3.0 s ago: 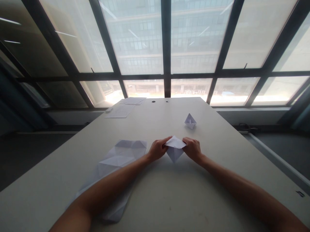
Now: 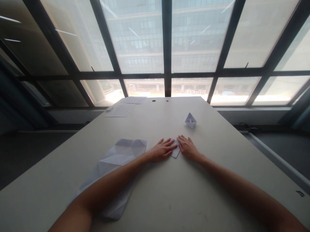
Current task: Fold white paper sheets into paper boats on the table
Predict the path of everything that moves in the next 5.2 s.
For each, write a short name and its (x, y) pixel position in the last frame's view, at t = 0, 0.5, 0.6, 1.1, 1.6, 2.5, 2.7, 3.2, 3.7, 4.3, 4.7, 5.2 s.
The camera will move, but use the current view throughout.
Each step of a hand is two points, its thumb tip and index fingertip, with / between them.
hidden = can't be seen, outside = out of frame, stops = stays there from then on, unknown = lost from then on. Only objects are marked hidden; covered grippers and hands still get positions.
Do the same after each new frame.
left hand: (172, 153)/(178, 146) (173, 153)/(176, 142) (172, 152)/(176, 142) (174, 153)/(178, 146) (173, 150)/(176, 141) (173, 152)/(178, 145) (173, 151)/(177, 145) (172, 157)/(178, 154) (172, 154)/(177, 147) (173, 152)/(176, 150) (170, 150)/(175, 149) (169, 148)/(174, 147)
right hand: (179, 145)/(176, 138) (178, 145)/(175, 139) (176, 148)/(174, 139) (180, 145)/(180, 137) (175, 150)/(173, 140) (175, 151)/(174, 137) (177, 147)/(176, 137) (179, 145)/(177, 138) (179, 145)/(176, 138) (179, 148)/(172, 143) (178, 148)/(172, 142) (177, 146)/(174, 147)

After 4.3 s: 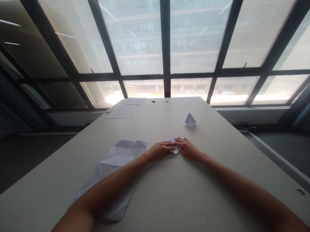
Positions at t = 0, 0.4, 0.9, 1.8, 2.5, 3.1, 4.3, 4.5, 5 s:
left hand: (173, 152)/(176, 150) (170, 150)/(175, 149) (170, 149)/(174, 147) (168, 143)/(171, 141) (174, 154)/(175, 140) (173, 153)/(174, 140) (173, 152)/(174, 140) (173, 151)/(175, 141) (172, 150)/(174, 149)
right hand: (179, 148)/(172, 143) (178, 148)/(172, 143) (177, 146)/(175, 147) (180, 143)/(177, 140) (175, 152)/(173, 139) (177, 147)/(176, 136) (178, 145)/(180, 137) (181, 144)/(181, 137) (182, 142)/(181, 139)

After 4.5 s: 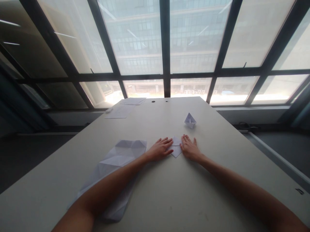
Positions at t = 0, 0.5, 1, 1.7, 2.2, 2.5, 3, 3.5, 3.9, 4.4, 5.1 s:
left hand: (173, 151)/(175, 142) (172, 150)/(174, 149) (171, 149)/(175, 142) (169, 145)/(172, 142) (169, 145)/(172, 142) (170, 146)/(172, 141) (172, 149)/(172, 140) (169, 146)/(173, 142) (163, 147)/(173, 142) (172, 152)/(174, 142) (173, 153)/(174, 140)
right hand: (181, 144)/(181, 137) (182, 142)/(181, 139) (176, 145)/(178, 137) (174, 157)/(169, 149) (175, 154)/(169, 148) (175, 156)/(168, 151) (176, 146)/(171, 147) (177, 148)/(173, 143) (177, 147)/(174, 144) (177, 151)/(173, 143) (176, 151)/(173, 139)

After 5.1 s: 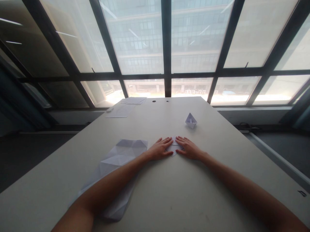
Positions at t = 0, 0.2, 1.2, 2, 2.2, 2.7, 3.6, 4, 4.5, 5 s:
left hand: (173, 153)/(174, 140) (173, 153)/(175, 140) (173, 152)/(174, 140) (171, 144)/(173, 143) (169, 143)/(173, 142) (165, 145)/(172, 140) (173, 153)/(174, 140) stops
right hand: (177, 151)/(174, 139) (176, 152)/(173, 139) (177, 150)/(174, 142) (178, 144)/(175, 144) (179, 143)/(175, 143) (179, 144)/(173, 143) (174, 156)/(171, 142) (178, 145)/(177, 149) (174, 152)/(169, 147) (178, 142)/(179, 150)

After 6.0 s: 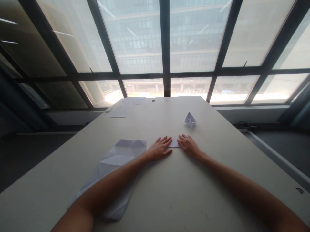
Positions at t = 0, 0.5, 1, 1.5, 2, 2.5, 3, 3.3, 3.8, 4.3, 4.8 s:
left hand: (172, 151)/(173, 139) (171, 147)/(174, 142) (170, 146)/(173, 138) (169, 145)/(172, 139) (169, 146)/(173, 139) (172, 149)/(174, 139) stops
right hand: (178, 143)/(176, 140) (178, 146)/(172, 145) (173, 152)/(170, 140) (174, 148)/(176, 138) (173, 151)/(171, 140) (173, 151)/(173, 139) (175, 147)/(180, 137) (173, 151)/(171, 140) (174, 149)/(174, 140) (174, 148)/(176, 137) (174, 150)/(173, 139)

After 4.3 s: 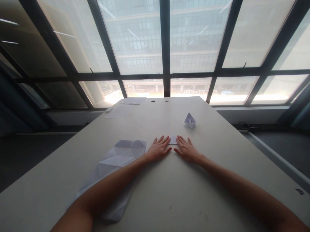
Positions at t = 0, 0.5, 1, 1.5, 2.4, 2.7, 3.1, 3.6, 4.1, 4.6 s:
folded white paper: (173, 140) (172, 141) (174, 141) (172, 141) (173, 141) (174, 141) (174, 140) (171, 142) (171, 147) (172, 144)
right hand: (174, 148)/(176, 138) (174, 150)/(173, 140) (176, 145)/(178, 135) (174, 150)/(171, 140) (174, 149)/(173, 139) (175, 147)/(177, 137) (176, 146)/(179, 136) (175, 147)/(175, 139) (174, 149)/(172, 141) (174, 151)/(170, 146)

